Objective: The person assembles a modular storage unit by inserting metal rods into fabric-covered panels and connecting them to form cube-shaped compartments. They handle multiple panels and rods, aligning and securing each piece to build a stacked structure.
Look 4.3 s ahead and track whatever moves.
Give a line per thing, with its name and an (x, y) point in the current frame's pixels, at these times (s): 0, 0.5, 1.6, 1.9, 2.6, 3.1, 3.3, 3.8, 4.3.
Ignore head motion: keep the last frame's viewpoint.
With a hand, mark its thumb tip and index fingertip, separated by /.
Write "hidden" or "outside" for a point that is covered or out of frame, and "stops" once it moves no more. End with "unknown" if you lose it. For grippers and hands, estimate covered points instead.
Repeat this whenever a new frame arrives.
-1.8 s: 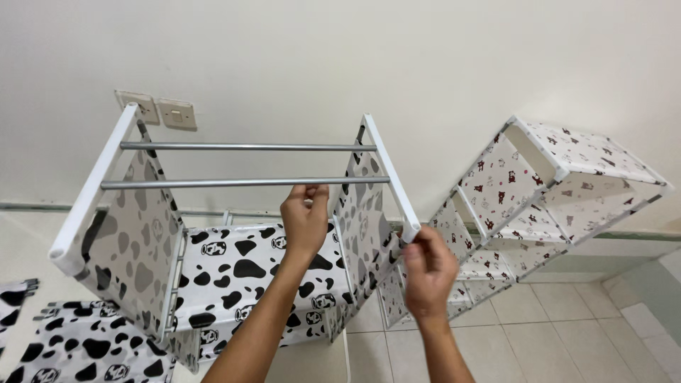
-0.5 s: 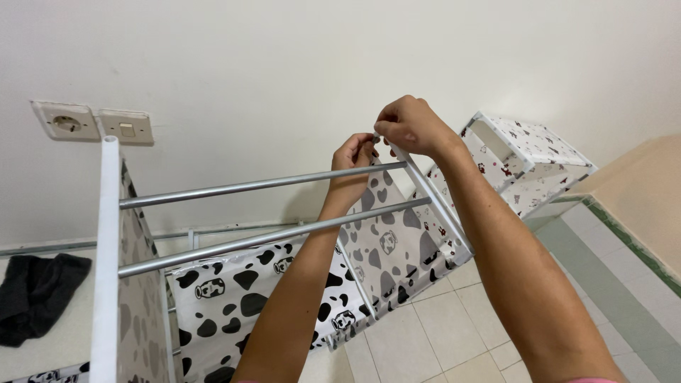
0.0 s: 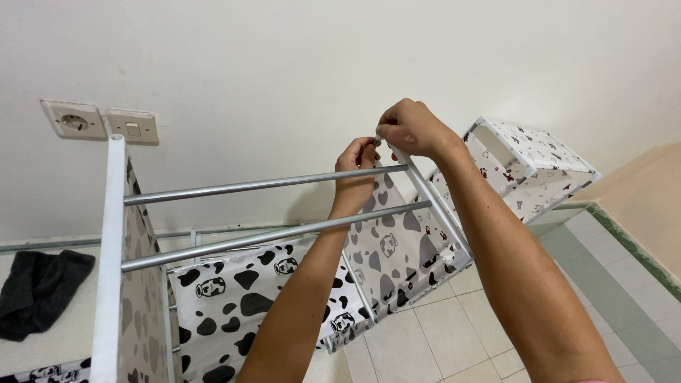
cow-print storage rack: (264, 271) (263, 270) (269, 266) (272, 266) (269, 274) (278, 263) (269, 271) stops
wide cow-print fabric panel with rods: (53, 374) (53, 374) (53, 374) (53, 374) (53, 374) (53, 374) (53, 374) (53, 374) outside
left hand: (373, 145)/(379, 143) (372, 142)/(378, 144) (370, 148)/(381, 147) (373, 152)/(380, 158) (373, 155)/(380, 160) (376, 190)/(366, 167) (350, 258)/(347, 249) outside outside
right hand: (384, 130)/(383, 135) (381, 128)/(380, 133) (361, 94)/(371, 111) (336, 96)/(344, 124) (343, 89)/(346, 121) (354, 76)/(354, 96) (366, 115)/(364, 106) outside outside

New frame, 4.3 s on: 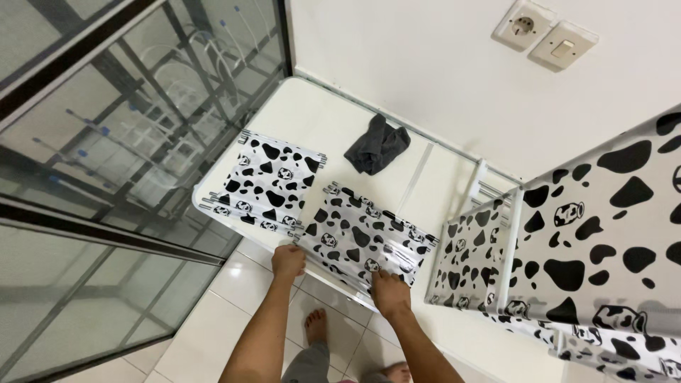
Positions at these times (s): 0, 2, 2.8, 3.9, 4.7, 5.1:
wide cow-print fabric panel with rods: (364, 243) outside outside outside outside outside
left hand: (302, 252)/(304, 252) outside outside outside outside outside
right hand: (374, 287)/(376, 279) outside outside outside outside outside

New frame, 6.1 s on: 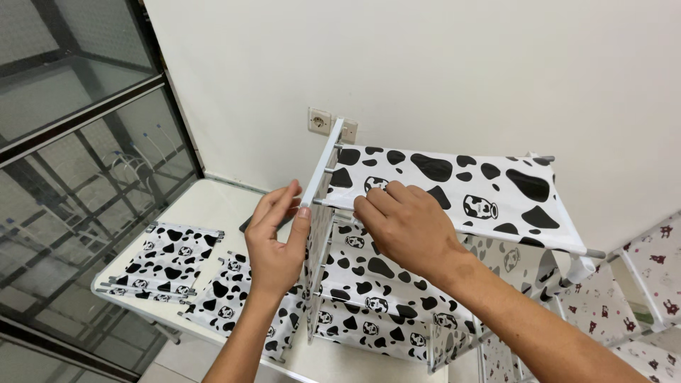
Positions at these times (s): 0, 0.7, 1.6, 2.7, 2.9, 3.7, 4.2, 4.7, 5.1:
cow-print storage rack: (410, 271) (358, 242) (415, 251) (426, 265) (435, 265) (438, 264) (437, 266) (445, 268) (440, 266)
wide cow-print fabric panel with rods: (447, 197) (417, 187) (422, 190) (402, 195) (406, 195) (402, 194) (402, 194) (402, 196) (413, 190)
left hand: (301, 210)/(296, 186) (307, 213)/(306, 190) (418, 259)/(419, 234) (545, 258)/(540, 248) (544, 260)/(541, 248) (549, 260)/(542, 248) (550, 261)/(538, 248) (537, 257)/(538, 250) (472, 198)/(473, 167)
right hand: (366, 216)/(367, 210) (359, 212)/(355, 203) (540, 249)/(574, 228) (560, 260)/(570, 242) (559, 261)/(572, 243) (557, 262)/(572, 243) (557, 261)/(575, 243) (563, 266)/(571, 255) (659, 257)/(616, 238)

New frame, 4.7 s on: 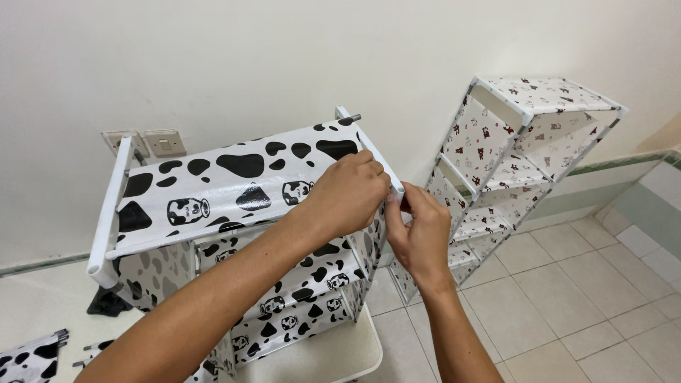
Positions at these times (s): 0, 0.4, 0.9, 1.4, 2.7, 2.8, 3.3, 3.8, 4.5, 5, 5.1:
cow-print storage rack: (268, 257) (264, 257) (252, 256) (248, 257) (271, 228) (272, 228) (268, 235) (273, 231) (267, 240) (296, 246) (295, 245)
wide cow-print fabric panel with rods: (239, 189) (249, 179) (249, 179) (249, 179) (258, 163) (257, 164) (251, 167) (257, 163) (255, 186) (268, 200) (266, 200)
left hand: (374, 196)/(373, 189) (262, 174)/(257, 140) outside/(30, 142) (49, 151)/(72, 140) (126, 119)/(146, 116) (122, 120)/(147, 120) (109, 116)/(149, 119) (111, 114)/(159, 124) (233, 97)/(233, 91) (342, 114)/(341, 120) (342, 116)/(342, 121)
right hand: (392, 195)/(395, 183) (446, 160)/(419, 155) (427, 109)/(393, 94) (324, 91)/(322, 82) (176, 117)/(194, 126) (178, 119)/(196, 128) (171, 120)/(185, 130) (169, 122)/(182, 133) (338, 90)/(333, 84) (348, 124)/(337, 115) (349, 123)/(339, 115)

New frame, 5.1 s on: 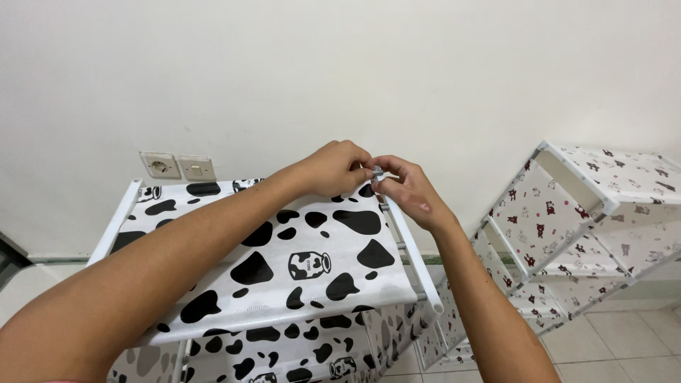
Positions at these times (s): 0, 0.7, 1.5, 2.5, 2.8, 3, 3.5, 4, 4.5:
cow-print storage rack: (282, 324) (279, 326) (283, 326) (269, 323) (258, 308) (262, 301) (259, 295) (274, 311) (266, 312)
wide cow-print fabric panel with rods: (266, 255) (267, 246) (268, 248) (262, 232) stops
left hand: (368, 174)/(369, 178) (370, 174)/(372, 179) (374, 175)/(369, 186) (343, 121)/(319, 139) (96, 48)/(153, 80) (76, 82)/(158, 95) (95, 84)/(163, 97) (150, 203)/(146, 176) (6, 376)/(61, 301)
right hand: (376, 184)/(366, 170) (382, 182)/(374, 169) (385, 167)/(381, 170) (388, 165)/(379, 163) (394, 114)/(376, 125) (383, 98)/(350, 120) (371, 92)/(342, 116) (345, 201)/(351, 172) (445, 322)/(409, 281)

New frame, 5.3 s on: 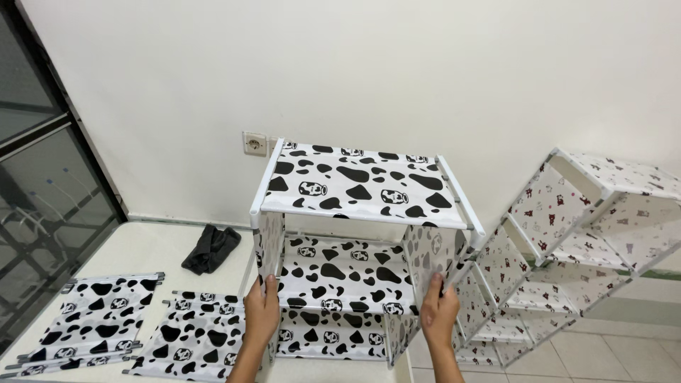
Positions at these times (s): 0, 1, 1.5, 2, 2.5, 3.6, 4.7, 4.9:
cow-print storage rack: (349, 261) (345, 266) (364, 269) stops
small cow-print fabric panel with rods: (98, 319) (98, 319) (98, 319) (98, 319) (98, 319) (77, 290) (184, 194) (208, 162)
left hand: (271, 274)/(273, 272) (277, 296)/(279, 302) (241, 351)/(233, 351) outside (66, 371)/(75, 366) (69, 273)/(66, 284) (125, 151)/(140, 146) (139, 123)/(148, 109)
right hand: (437, 274)/(428, 281) (425, 307)/(420, 321) outside/(378, 382) outside (118, 336)/(116, 330) (90, 303)/(93, 295) (221, 211)/(219, 203) (235, 186)/(238, 175)

